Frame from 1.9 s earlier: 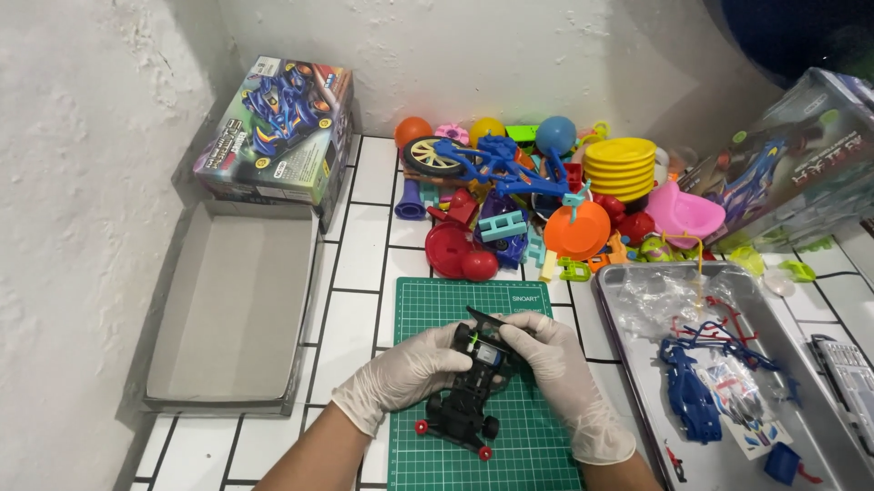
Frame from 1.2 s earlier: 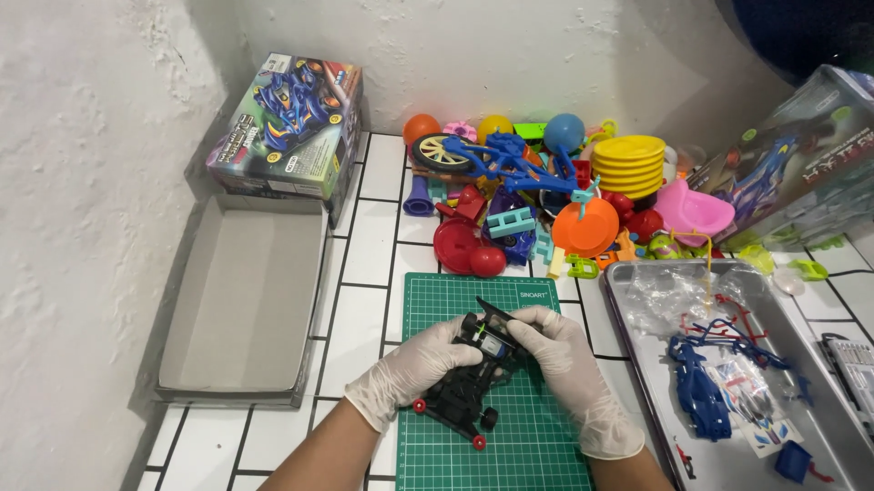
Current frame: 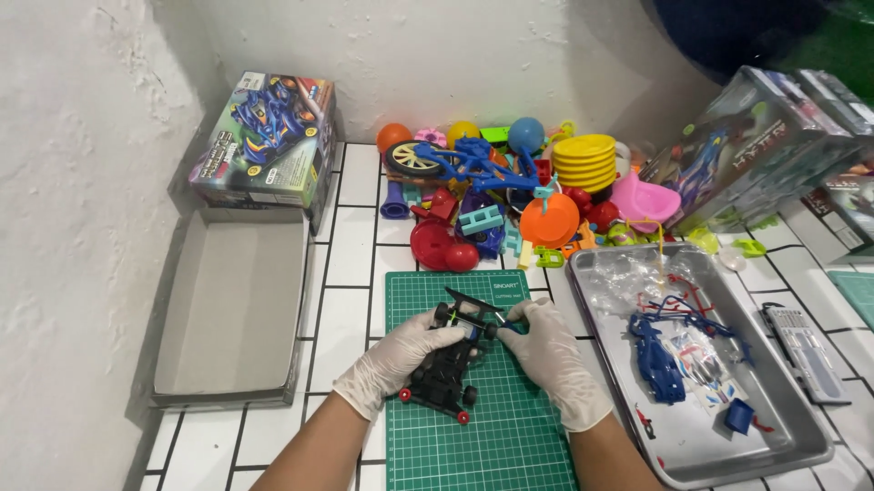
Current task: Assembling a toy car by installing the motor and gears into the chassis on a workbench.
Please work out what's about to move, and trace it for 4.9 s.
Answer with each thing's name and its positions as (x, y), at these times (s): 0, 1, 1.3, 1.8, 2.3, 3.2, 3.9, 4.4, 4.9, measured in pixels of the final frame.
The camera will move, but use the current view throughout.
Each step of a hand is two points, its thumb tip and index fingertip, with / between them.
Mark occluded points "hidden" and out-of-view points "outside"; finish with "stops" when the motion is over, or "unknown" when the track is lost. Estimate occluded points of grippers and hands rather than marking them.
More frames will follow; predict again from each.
black toy car chassis: (448, 359) (457, 369) (481, 426) (513, 472) (534, 482) outside outside outside outside
small blue screwdriver: (513, 326) (692, 410) (661, 416) (645, 418) (697, 403) (653, 429) (647, 424) (641, 424) (662, 418)
small red guide roller: hidden hidden hidden hidden (661, 412) (612, 440) (608, 438) (602, 436) (588, 418)
left hand: (471, 337)/(478, 314) (471, 333)/(484, 324) (489, 384)/(505, 369) (519, 422)/(540, 406) (540, 438)/(555, 419) (583, 484)/(606, 450) (584, 484)/(606, 447) (570, 477)/(592, 447) (556, 463)/(574, 440)
right hand: (502, 331)/(510, 318) (669, 416)/(660, 404) (652, 423)/(639, 405) (644, 424)/(631, 404) (668, 411)/(673, 418) (617, 429)/(631, 454) (609, 426)/(624, 453) (603, 425)/(609, 445) (635, 433)/(621, 392)

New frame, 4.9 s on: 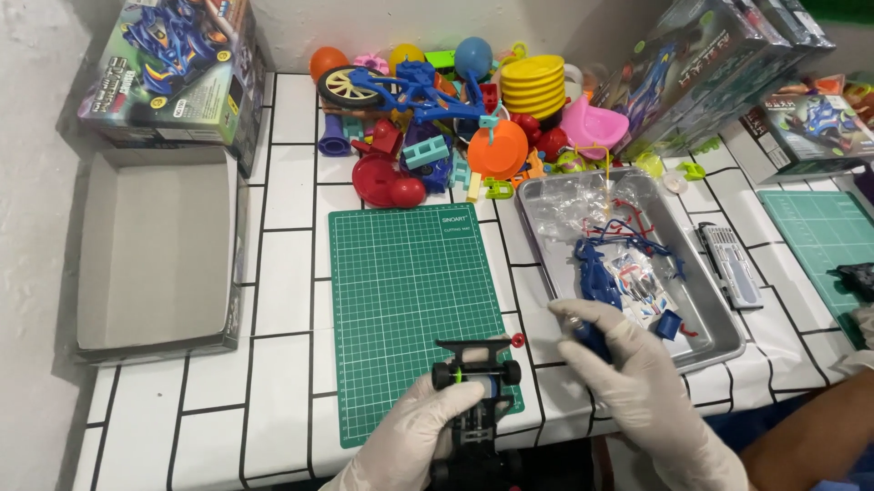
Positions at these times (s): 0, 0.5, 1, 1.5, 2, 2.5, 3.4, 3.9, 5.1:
black toy car chassis: (475, 417) (448, 400) (462, 399) (477, 407) (488, 429) (508, 456) (505, 461) (503, 456) (477, 413)
small blue screwdriver: (587, 334) (641, 342) (599, 354) (614, 349) (606, 318) (573, 325) (565, 334) (559, 340) (587, 319)
small red guide roller: (518, 340) (477, 322) (493, 322) (518, 335) (545, 366) (584, 412) (584, 421) (578, 415) (538, 359)
small red guide roller: (595, 373) (595, 373) (588, 362) (581, 351) (572, 337) (534, 351) (523, 361) (515, 358) (467, 327)
left hand: (485, 383)/(506, 362) (449, 360)/(458, 333) (463, 357)/(478, 342) (488, 369)/(500, 346) (511, 390)/(520, 359) (536, 427)/(554, 395) (536, 436)/(541, 416) (531, 430)/(530, 409) (499, 379)/(519, 354)
right hand: (562, 350)/(552, 314) (621, 346)/(624, 345) (596, 372)/(585, 351) (597, 360)/(596, 349) (577, 339)/(570, 335) (535, 350)/(535, 349) (524, 357)/(522, 360) (520, 364)/(510, 353) (576, 323)/(576, 318)

